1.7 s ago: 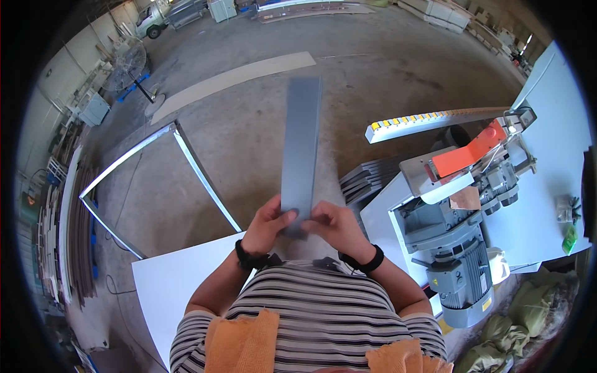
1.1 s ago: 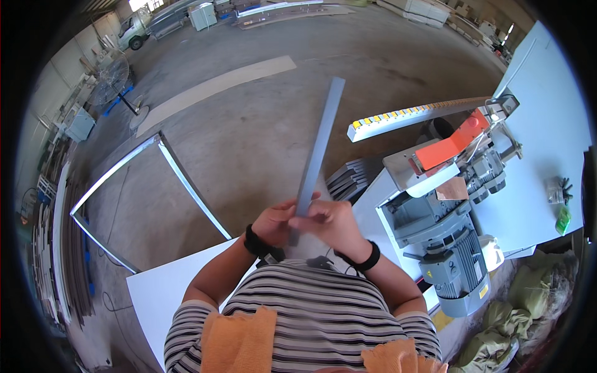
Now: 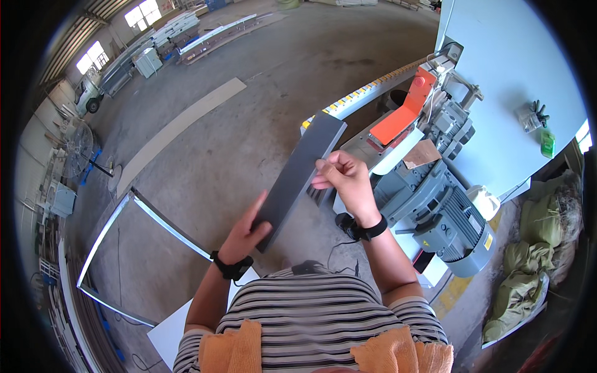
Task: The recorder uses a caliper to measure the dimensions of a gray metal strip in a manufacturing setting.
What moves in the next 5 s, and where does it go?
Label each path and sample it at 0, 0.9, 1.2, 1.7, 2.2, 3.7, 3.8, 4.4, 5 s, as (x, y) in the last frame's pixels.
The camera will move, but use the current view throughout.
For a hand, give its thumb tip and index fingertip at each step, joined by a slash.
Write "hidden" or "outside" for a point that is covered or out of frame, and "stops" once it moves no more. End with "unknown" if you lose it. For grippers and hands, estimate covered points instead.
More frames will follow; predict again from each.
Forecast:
gray strip with white label: (298, 179) (300, 195) (302, 196) (304, 196) (293, 191) (296, 191) (295, 187) (290, 191) (263, 219)
left hand: (270, 224)/(263, 193) (272, 226)/(285, 231) (270, 229)/(278, 234) (271, 229)/(275, 236) (245, 209)/(272, 217) (251, 219)/(254, 203) (250, 224)/(254, 211) (251, 239)/(256, 240) (227, 191)/(228, 190)
right hand: (321, 163)/(317, 163) (311, 170)/(320, 164) (311, 174)/(318, 165) (312, 174)/(315, 156) (312, 166)/(315, 154) (335, 175)/(329, 170) (334, 176)/(327, 172) (321, 181)/(317, 181) (291, 225)/(289, 218)

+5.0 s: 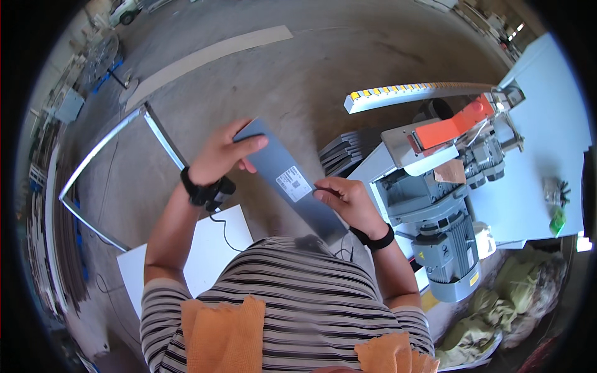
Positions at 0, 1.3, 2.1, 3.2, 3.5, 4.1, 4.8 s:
gray strip with white label: (289, 179) (214, 240) stops
left hand: (265, 136)/(263, 135) (198, 258)/(198, 256) (210, 308)/(202, 296) (121, 103)/(138, 83) (243, 243)/(234, 219) (260, 230)/(250, 208) (113, 113)/(130, 99)
right hand: (318, 195)/(318, 187) (329, 247)/(330, 248) (369, 244)/(368, 242) (234, 233)/(238, 241) (249, 176)/(237, 183) (269, 175)/(248, 173) (276, 265)/(268, 262)

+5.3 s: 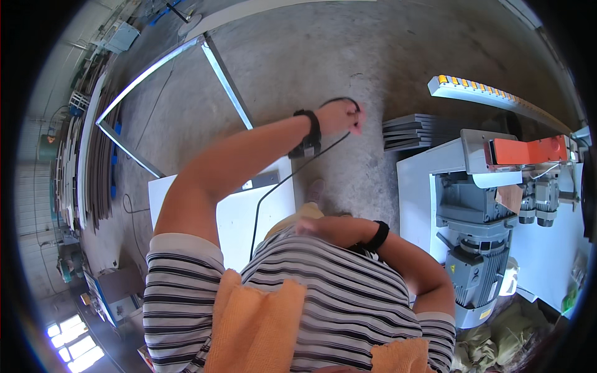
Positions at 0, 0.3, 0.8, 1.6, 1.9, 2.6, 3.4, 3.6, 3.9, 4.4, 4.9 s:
left hand: (361, 113)/(358, 119) (411, 109)/(411, 118) (395, 111)/(394, 117) (281, 234)/(282, 229) (290, 230)/(289, 222) (288, 232)/(292, 228) (388, 201)/(385, 195) (384, 153)/(373, 155) (340, 192)/(331, 189) (320, 241)/(336, 229) (277, 205)/(276, 207)
right hand: (305, 243)/(305, 240) (295, 233)/(299, 224) (295, 228)/(289, 219) (299, 218)/(305, 217) (293, 223)/(298, 217) (301, 225)/(305, 218) unknown

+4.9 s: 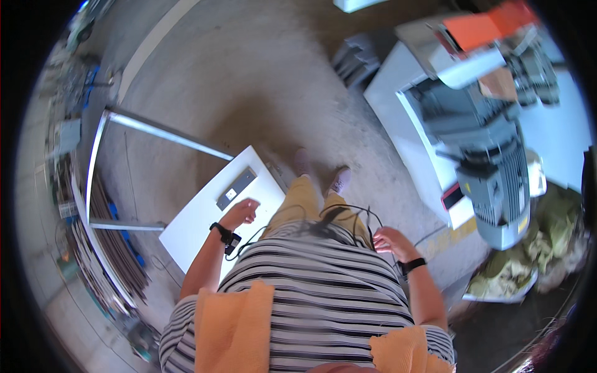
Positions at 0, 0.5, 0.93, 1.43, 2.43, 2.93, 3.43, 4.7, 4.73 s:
left hand: (258, 204)/(260, 205) (174, 132)/(177, 133) (165, 127)/(167, 129) (164, 111)/(165, 113) (312, 129)/(316, 133) (331, 181)/(327, 181) (340, 156)/(341, 156) (327, 187)/(327, 184) (326, 189)/(326, 186)
right hand: (380, 230)/(377, 237) (373, 240)/(372, 241) (366, 216)/(368, 221) (365, 216)/(368, 221) (363, 191)/(361, 192) (353, 200)/(346, 198) (354, 176)/(351, 175) (350, 201)/(352, 200) (350, 203)/(351, 202)

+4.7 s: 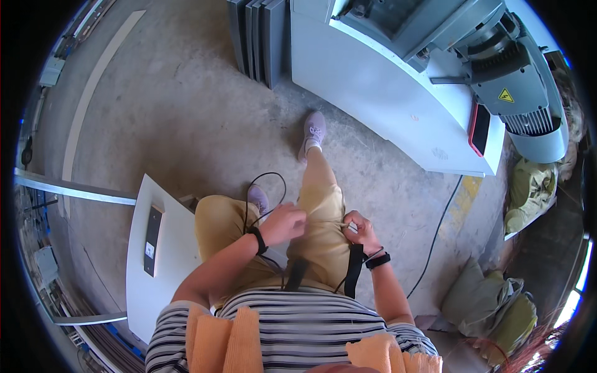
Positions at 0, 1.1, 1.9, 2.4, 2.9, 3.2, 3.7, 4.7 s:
left hand: (301, 225)/(299, 222) (214, 173)/(217, 172) (234, 176)/(240, 186) (234, 187)/(234, 188) (220, 204)/(222, 204) (216, 230)/(221, 226) (212, 236)/(217, 227) (192, 228)/(199, 231)
right hand: (345, 226)/(346, 224) (287, 174)/(287, 168) (260, 178)/(260, 184) (267, 191)/(263, 191) (253, 191)/(256, 198) (264, 224)/(260, 221) (266, 223)/(259, 217) (255, 189)/(256, 185)

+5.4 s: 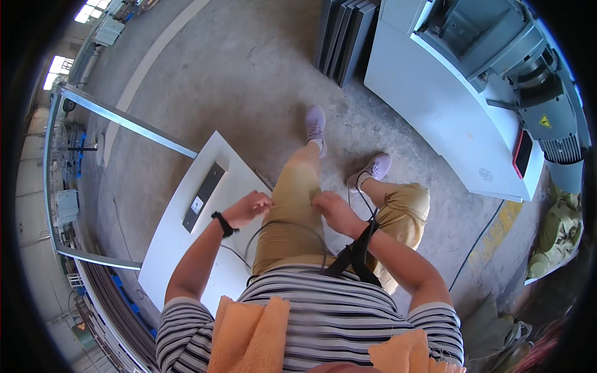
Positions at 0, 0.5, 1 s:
left hand: (271, 202)/(272, 200) (258, 201)/(257, 200) (376, 174)/(377, 174)
right hand: (320, 203)/(317, 200) (362, 190)/(368, 186) (409, 183)/(404, 179)

